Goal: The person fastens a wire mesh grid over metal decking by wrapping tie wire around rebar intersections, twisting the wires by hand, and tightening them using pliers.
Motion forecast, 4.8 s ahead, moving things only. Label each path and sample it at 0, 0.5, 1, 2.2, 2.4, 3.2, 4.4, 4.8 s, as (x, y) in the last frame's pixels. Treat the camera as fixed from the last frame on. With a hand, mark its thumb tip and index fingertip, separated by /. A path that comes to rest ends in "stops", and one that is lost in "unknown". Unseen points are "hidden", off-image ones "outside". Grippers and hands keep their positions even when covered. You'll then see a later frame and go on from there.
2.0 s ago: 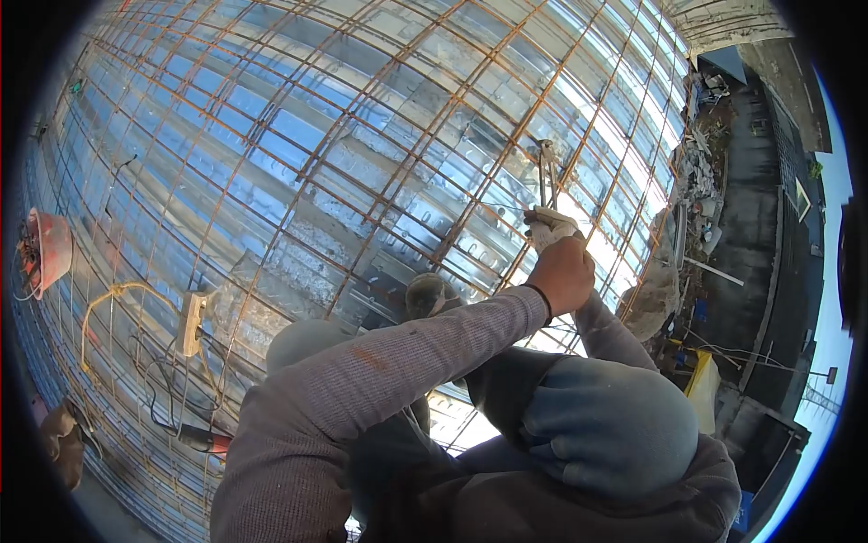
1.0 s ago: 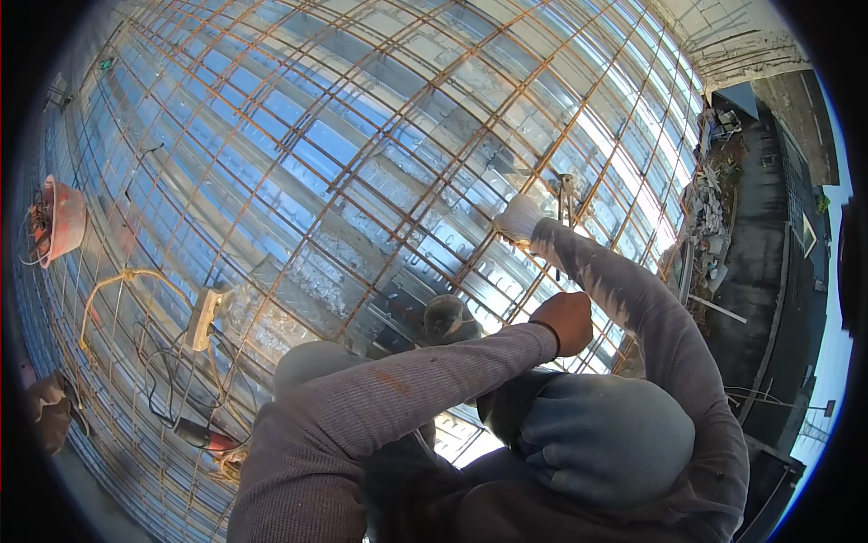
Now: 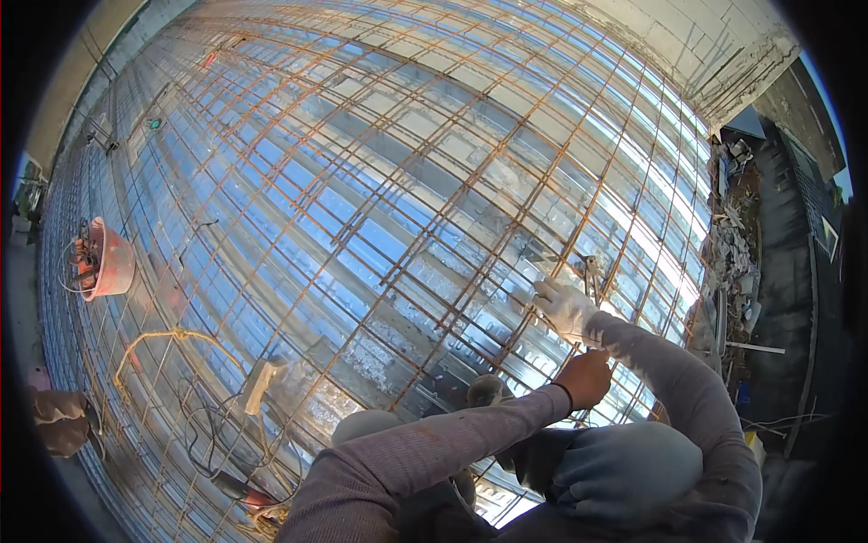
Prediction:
long-handled steel pliers: (593, 282) (593, 282) (593, 282) (580, 221) (552, 286) (539, 302) (556, 297) (554, 303)
left hand: (607, 363)/(603, 362) (532, 283)/(545, 291) (601, 389)/(593, 391) (606, 410)/(611, 392) (651, 361)/(630, 333) (648, 370)/(644, 348) (613, 357)/(598, 354) (552, 322)/(563, 330)
right hand: (549, 312)/(536, 295) (589, 328)/(605, 310) (593, 327)/(595, 330) (610, 253)/(603, 244) (595, 271)/(582, 258) (570, 291)/(551, 268) (591, 276)/(585, 268) (594, 295)/(601, 281)

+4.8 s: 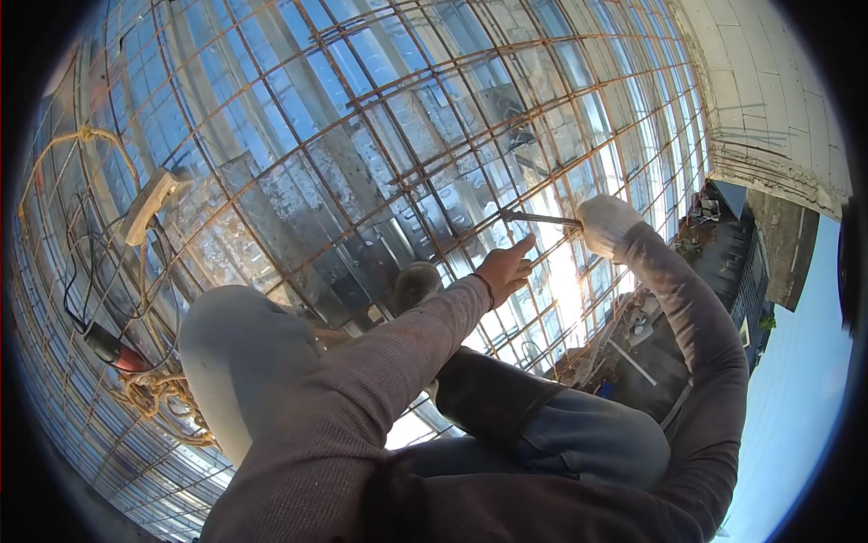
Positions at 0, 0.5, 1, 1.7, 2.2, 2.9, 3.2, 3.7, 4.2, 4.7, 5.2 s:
long-handled steel pliers: (540, 219) (543, 220) (539, 218) (542, 241) (545, 212) (549, 215) (548, 221) (554, 238) (604, 250) (530, 234) (573, 219)
thin tie wire: hidden hidden hidden hidden hidden hidden hidden hidden hidden (540, 169) (545, 135)
left hand: (528, 237)/(524, 250) (527, 195)/(538, 207) (518, 191)/(537, 194) (527, 207)/(535, 227) (526, 191)/(538, 193) (531, 189)/(541, 197) (530, 194)/(540, 202) (556, 209)/(558, 225) (601, 215)/(606, 236) (523, 160)/(524, 178) (551, 123)/(526, 150)
right hand: (583, 234)/(596, 225) (579, 250)/(586, 233) (567, 224)/(580, 246) (565, 278)/(582, 281) (584, 228)/(591, 210) (611, 221)/(601, 195) (589, 253)/(601, 257) (565, 285)/(564, 302) (583, 283)/(573, 286) (549, 281)/(529, 249) (561, 246)/(561, 249)

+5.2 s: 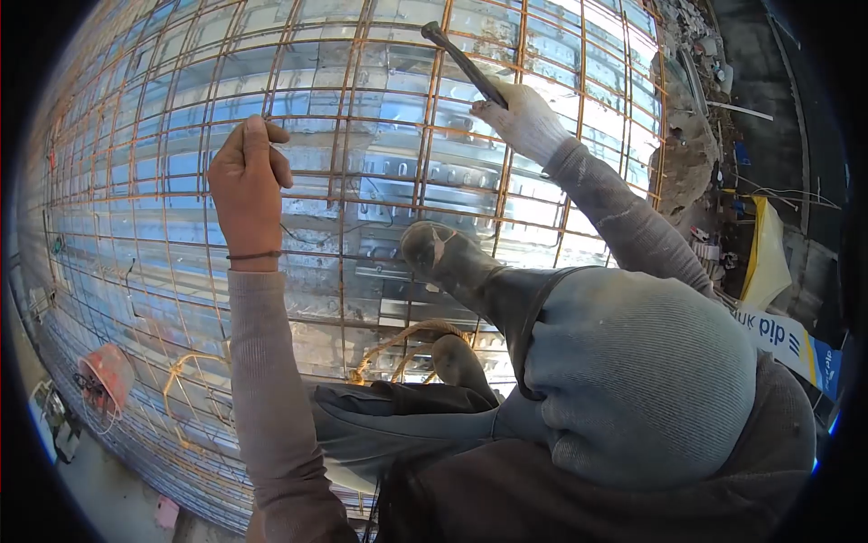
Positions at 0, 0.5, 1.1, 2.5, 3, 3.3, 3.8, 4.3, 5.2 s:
long-handled steel pliers: (468, 68) (481, 68) (499, 78) stops
thin tie wire: (271, 119) (345, 204) (413, 158) (455, 184) (395, 201) (393, 234) (409, 241) (410, 211) (420, 198)
left hand: (252, 118)/(285, 138) (353, 218)/(378, 224) (426, 171)/(432, 183) (419, 84)/(414, 60) (383, 253)/(379, 216) (389, 265)/(380, 239) (396, 261)/(393, 246) (417, 255)/(397, 241) (400, 233)/(381, 212)
right hand: (477, 106)/(488, 104) (483, 113)/(487, 99) (419, 152)/(427, 161) (622, 95)/(615, 67) (423, 189)/(404, 171) (411, 237)/(385, 234) (422, 236)/(414, 238) (440, 186)/(424, 177) (455, 170)/(443, 166)

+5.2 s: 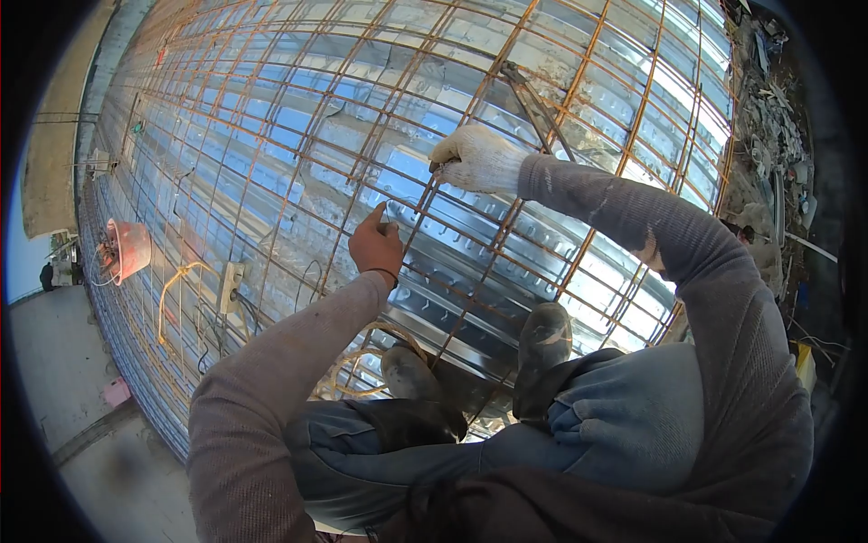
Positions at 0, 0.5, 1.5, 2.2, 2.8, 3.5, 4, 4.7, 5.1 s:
thin tie wire: (415, 197) (417, 198) (424, 214) (420, 212) (428, 211) (420, 214) (413, 215) (436, 210) (424, 229)
left hand: (393, 226)/(384, 202) (392, 231)/(388, 212) (411, 225)/(410, 213) (412, 225)/(413, 230) (423, 214)/(421, 210) (411, 197)/(414, 202) (392, 215)/(402, 216) (440, 228)/(440, 229) (483, 269)/(436, 226)
right hand: (444, 175)/(439, 171) (443, 182)/(444, 178) (461, 217)/(450, 203) (445, 222)/(435, 216) (441, 231)/(447, 219) (427, 228)/(431, 212) (434, 221)/(422, 217) (453, 253)/(443, 245) (416, 216)/(419, 203)

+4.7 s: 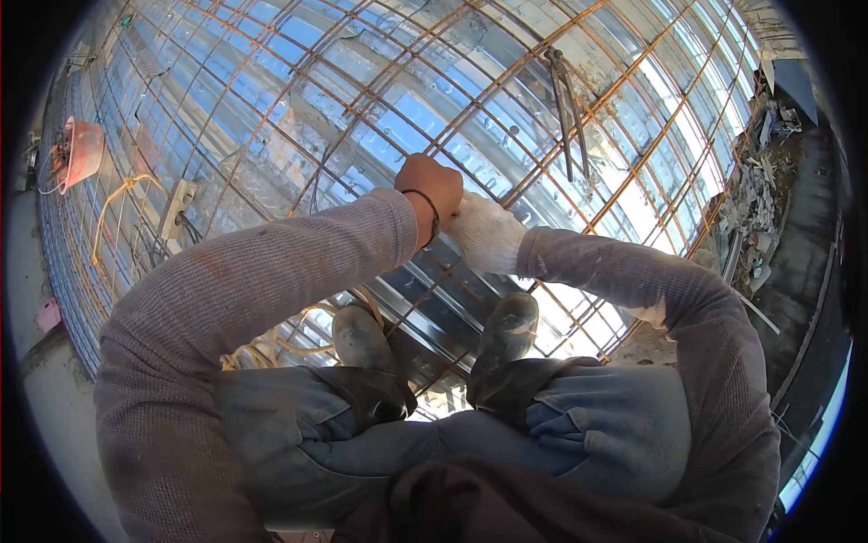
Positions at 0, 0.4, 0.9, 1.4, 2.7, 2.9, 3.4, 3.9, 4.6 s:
long-handled steel pliers: (567, 109) (567, 109) (567, 109) (567, 109) (558, 97) (490, 146) (451, 146) (430, 150) (443, 155)
thin tie wire: (442, 170) (426, 185) (423, 181) (426, 186) (402, 141) (404, 144) (385, 160) (373, 163) (358, 168)
left hand: (440, 190)/(437, 191) (476, 245)/(436, 187) (471, 244)/(427, 190) (459, 238)/(431, 190) (384, 125)/(377, 122) (393, 111)/(387, 109) (381, 117)/(384, 114) (383, 117)/(383, 114) (325, 147)/(289, 119)
right hand: (451, 221)/(441, 210) (424, 171)/(428, 158) (429, 160)/(432, 157) (427, 171)/(414, 158) (578, 137)/(585, 131) (547, 170)/(542, 155) (513, 144)/(483, 94) (481, 133)/(481, 115) (486, 155)/(495, 135)

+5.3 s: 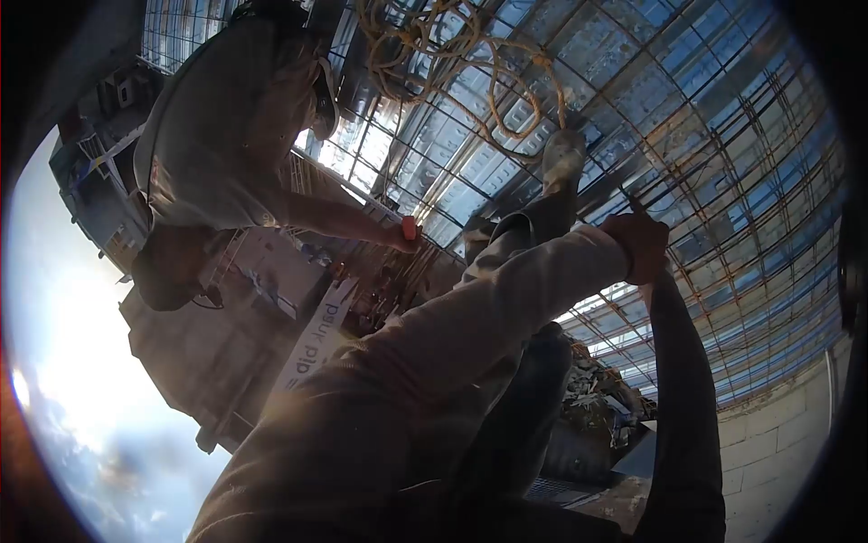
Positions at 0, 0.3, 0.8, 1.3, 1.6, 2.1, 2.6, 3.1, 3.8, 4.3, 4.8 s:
long-handled steel pliers: (635, 206) (646, 214) (652, 229) (651, 236) (655, 231) (646, 234) (644, 240) (644, 229) (726, 267) (757, 255) (774, 299)
left hand: (656, 251)/(645, 234) (680, 234)/(678, 224) (619, 224)/(617, 226) (648, 212)/(651, 219) (651, 214)/(652, 220) (644, 213)/(647, 220) (649, 211)/(650, 228) (655, 217)/(650, 228) (740, 248)/(730, 239) (766, 263)/(755, 229) (761, 337)/(756, 329)
right hand: (637, 256)/(640, 259) (632, 257)/(636, 260) (644, 245)/(637, 255) (663, 236)/(646, 249) (652, 262)/(659, 263) (652, 250)/(643, 260) (654, 253)/(643, 253) (645, 249)/(641, 268) (701, 307)/(682, 315) (737, 305)/(727, 302) (757, 351)/(751, 346)

